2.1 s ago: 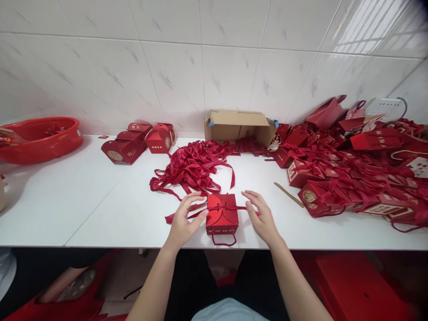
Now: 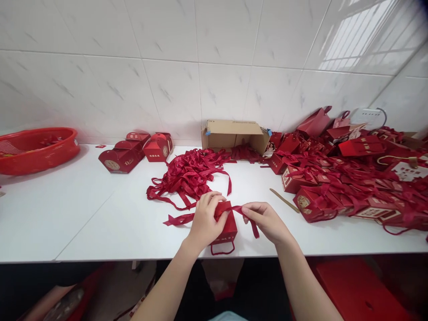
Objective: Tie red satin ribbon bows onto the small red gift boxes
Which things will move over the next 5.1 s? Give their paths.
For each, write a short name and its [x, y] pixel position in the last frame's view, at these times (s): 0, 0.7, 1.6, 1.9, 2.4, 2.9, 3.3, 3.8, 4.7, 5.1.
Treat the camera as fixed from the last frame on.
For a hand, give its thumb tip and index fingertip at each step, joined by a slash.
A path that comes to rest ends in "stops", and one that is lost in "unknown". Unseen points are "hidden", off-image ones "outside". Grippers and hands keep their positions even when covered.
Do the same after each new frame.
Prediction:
red gift box with red cord handle: [225, 223] [220, 224] [222, 225] [222, 225] [219, 225] [214, 224] [215, 225] [215, 226] [217, 229] [216, 230]
red satin ribbon: [231, 209] [222, 211] [220, 212] [220, 212] [217, 212] [218, 206] [216, 209] [216, 210] [218, 213] [218, 216]
left hand: [226, 212]/[228, 202] [208, 213]/[203, 207] [215, 213]/[216, 216] [214, 215]/[215, 213] [203, 213]/[198, 224] [223, 194]/[222, 193] [211, 214]/[211, 215] [209, 216]/[209, 217] [215, 218]/[216, 215] [211, 217]/[216, 216]
right hand: [243, 210]/[239, 215] [228, 211]/[224, 214] [223, 218]/[218, 212] [224, 214]/[221, 216] [223, 212]/[220, 214] [216, 214]/[215, 222] [219, 212]/[217, 218] [221, 213]/[218, 210] [220, 215]/[215, 219] [227, 214]/[220, 213]

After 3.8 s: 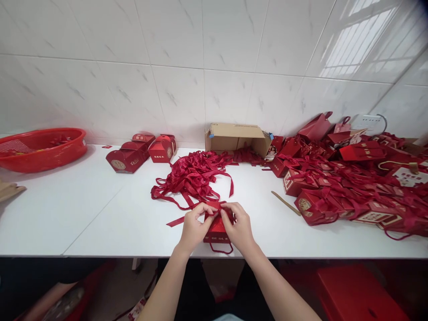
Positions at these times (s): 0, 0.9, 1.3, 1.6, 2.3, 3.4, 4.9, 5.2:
red satin ribbon: [219, 209] [221, 212] [221, 215] [217, 217] [213, 223] [215, 223] [220, 223] [219, 222]
left hand: [212, 215]/[212, 216] [217, 217]/[219, 214] [214, 215]/[218, 215] [213, 214]/[217, 217] [209, 212]/[209, 217] [202, 214]/[207, 220] [221, 218]/[214, 220] [222, 222]/[215, 218]
right hand: [224, 212]/[220, 209] [223, 214]/[218, 218] [230, 213]/[223, 212] [232, 234]/[229, 217] [227, 224]/[212, 225] [232, 223]/[214, 230] [229, 212]/[235, 212] [231, 212]/[239, 212]

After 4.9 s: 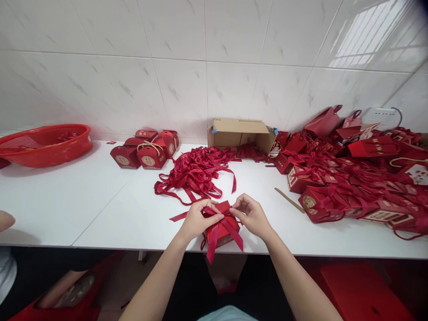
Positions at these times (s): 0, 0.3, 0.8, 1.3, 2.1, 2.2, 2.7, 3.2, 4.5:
red gift box with red cord handle: [221, 226] [221, 226] [220, 226] [221, 229] [329, 155] [346, 139] [367, 147] hidden hidden
red satin ribbon: [221, 218] [221, 217] [222, 218] [222, 220] [334, 146] [352, 130] hidden hidden hidden
red satin ribbon: hidden hidden hidden hidden [200, 206] [200, 206] [200, 206] [215, 221] [254, 230]
red satin ribbon: hidden hidden hidden hidden hidden hidden hidden [197, 203] [179, 214]
left hand: [223, 214]/[216, 216] [224, 218]/[217, 214] [219, 218]/[219, 215] [221, 218]/[211, 224] [190, 219]/[185, 207] [189, 221]/[182, 208] [197, 206]/[195, 200] [211, 223]/[214, 223] [168, 223]/[158, 213]
right hand: [231, 209]/[237, 209] [233, 208]/[241, 209] [234, 210]/[241, 211] [234, 212]/[244, 214] [321, 154]/[341, 140] [338, 137]/[361, 129] [270, 195]/[267, 191] [219, 217]/[215, 225] [292, 215]/[293, 229]

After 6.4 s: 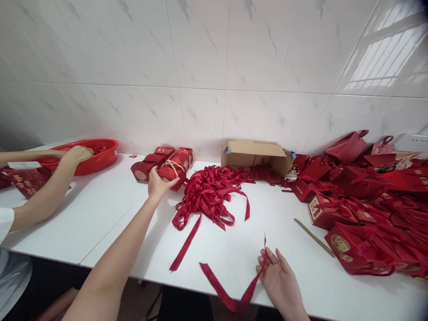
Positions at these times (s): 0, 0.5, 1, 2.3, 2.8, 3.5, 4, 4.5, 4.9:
red gift box with gold cord handle: [172, 173] [220, 254] [230, 248] [232, 250] [230, 255] [230, 253] [231, 253] stops
red satin ribbon: [235, 305] [255, 313] outside [263, 291] [238, 298] [235, 298] [236, 298] [228, 291] [260, 273]
left hand: [178, 178]/[158, 168] [223, 273]/[206, 233] [220, 240]/[216, 218] [225, 245]/[226, 238] [211, 240]/[206, 236] [211, 242]/[206, 238] [208, 242]/[209, 232] [197, 238]/[198, 232] [221, 240]/[213, 250]
right hand: [274, 251]/[269, 251] [297, 259]/[296, 277] [379, 292]/[363, 305] [264, 228]/[260, 232] [230, 233]/[229, 239] [224, 236]/[223, 242] [229, 229]/[226, 227] [248, 273]/[251, 256] [265, 258]/[263, 258]

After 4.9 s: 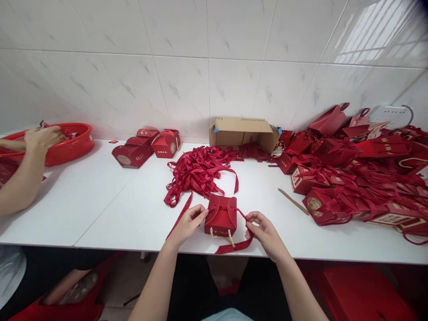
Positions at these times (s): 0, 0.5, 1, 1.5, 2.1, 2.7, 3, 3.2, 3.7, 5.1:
red satin ribbon: [244, 232] [237, 209] [230, 210] [222, 210] [222, 210] [222, 208] [221, 209] [221, 210] [221, 207] [222, 212]
left hand: [209, 210]/[203, 220] [198, 205]/[196, 213] [197, 206]/[183, 217] [196, 206]/[183, 214] [186, 216]/[187, 213] [192, 216]/[191, 211] [183, 214]/[185, 211] [179, 214]/[180, 211] [156, 190]/[161, 188] [195, 151]/[189, 148]
right hand: [248, 221]/[247, 221] [253, 215]/[253, 208] [249, 211]/[248, 214] [245, 205]/[257, 217] [255, 210]/[255, 217] [245, 222]/[247, 212] [254, 215]/[254, 217] [261, 213]/[259, 216] [283, 191]/[283, 190] [259, 154]/[254, 160]

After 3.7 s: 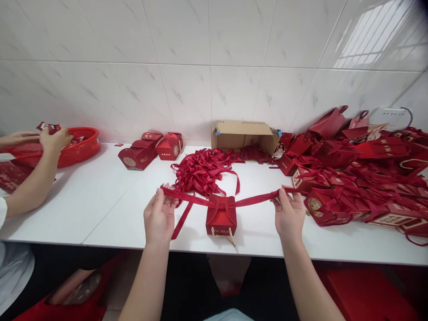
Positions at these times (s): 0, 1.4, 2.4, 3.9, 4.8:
red satin ribbon: [223, 205] [223, 207] [223, 207] [224, 182] [219, 180]
left hand: [161, 188]/[166, 187] [199, 151]/[193, 149] [204, 155]/[199, 151] [229, 182]/[216, 174] [218, 174]/[216, 169]
right hand: [282, 190]/[282, 190] [257, 153]/[253, 159] [257, 149]/[252, 155] [239, 176]/[223, 176] [237, 183]/[218, 180]

